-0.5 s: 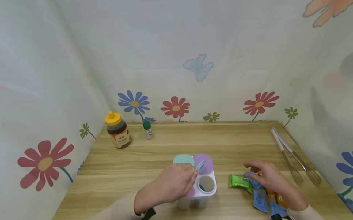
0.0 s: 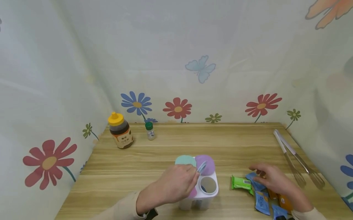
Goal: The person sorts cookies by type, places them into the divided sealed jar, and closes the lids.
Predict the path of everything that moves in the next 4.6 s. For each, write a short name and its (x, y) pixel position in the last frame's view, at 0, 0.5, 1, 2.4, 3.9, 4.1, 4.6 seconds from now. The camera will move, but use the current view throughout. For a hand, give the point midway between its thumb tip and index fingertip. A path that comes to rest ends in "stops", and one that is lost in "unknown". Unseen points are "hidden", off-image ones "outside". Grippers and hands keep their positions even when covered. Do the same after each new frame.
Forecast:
small blue cookie packet: (255, 182) (255, 182) (254, 182) (256, 183) (247, 168) (245, 167) (242, 167)
right hand: (245, 172) (246, 175) (246, 177) (245, 178) (245, 166) (244, 166) (242, 164)

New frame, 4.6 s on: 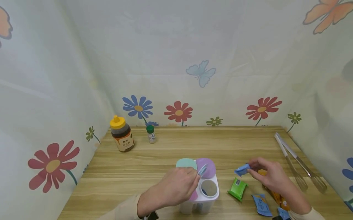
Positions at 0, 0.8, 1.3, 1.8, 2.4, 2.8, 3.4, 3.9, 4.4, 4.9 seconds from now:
small blue cookie packet: (243, 170) (237, 169) (234, 171) (232, 170) (229, 170) (225, 172) (220, 175) (213, 178) (209, 185) (208, 186)
right hand: (243, 167) (238, 166) (235, 167) (233, 167) (230, 166) (227, 167) (220, 170) (214, 173) (209, 180) (210, 183)

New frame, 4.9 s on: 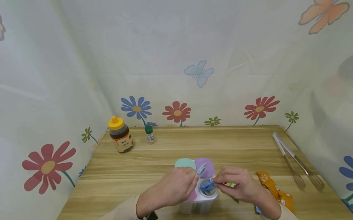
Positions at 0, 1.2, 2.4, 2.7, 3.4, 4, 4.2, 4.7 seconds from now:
right hand: (210, 183) (210, 191) (218, 180) (224, 177) (233, 177) (240, 181) (241, 183) (244, 185)

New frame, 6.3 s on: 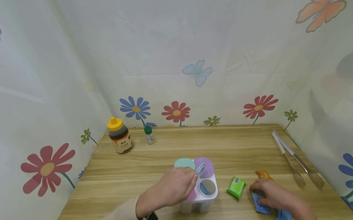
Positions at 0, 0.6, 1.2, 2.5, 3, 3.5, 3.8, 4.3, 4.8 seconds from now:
small blue cookie packet: (260, 203) (260, 204) (260, 203) (250, 194) (247, 191) (245, 187) (242, 185) (239, 180) (236, 177)
right hand: (247, 195) (248, 197) (249, 196) (244, 189) (244, 185) (241, 181) (240, 179) (236, 177) (236, 174)

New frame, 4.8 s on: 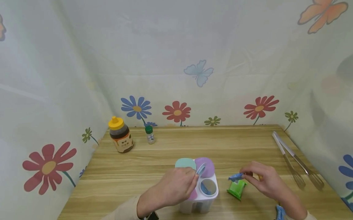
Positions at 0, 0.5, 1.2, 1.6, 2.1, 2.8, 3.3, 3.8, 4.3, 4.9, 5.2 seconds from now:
small blue cookie packet: (236, 177) (235, 175) (229, 173) (221, 174) (210, 181) (207, 188) stops
right hand: (236, 174) (237, 173) (231, 170) (225, 171) (212, 177) (206, 187) (212, 186) (224, 175) (244, 168) (252, 176) (254, 180)

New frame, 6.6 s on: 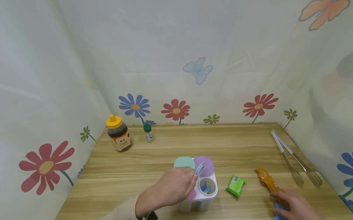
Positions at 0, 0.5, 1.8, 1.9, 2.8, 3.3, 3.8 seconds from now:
small blue cookie packet: (281, 213) (281, 213) (275, 218) (275, 217) (269, 208) (268, 203) (259, 195)
right hand: (265, 201) (267, 205) (267, 212) (267, 211) (265, 205) (264, 203) (254, 195)

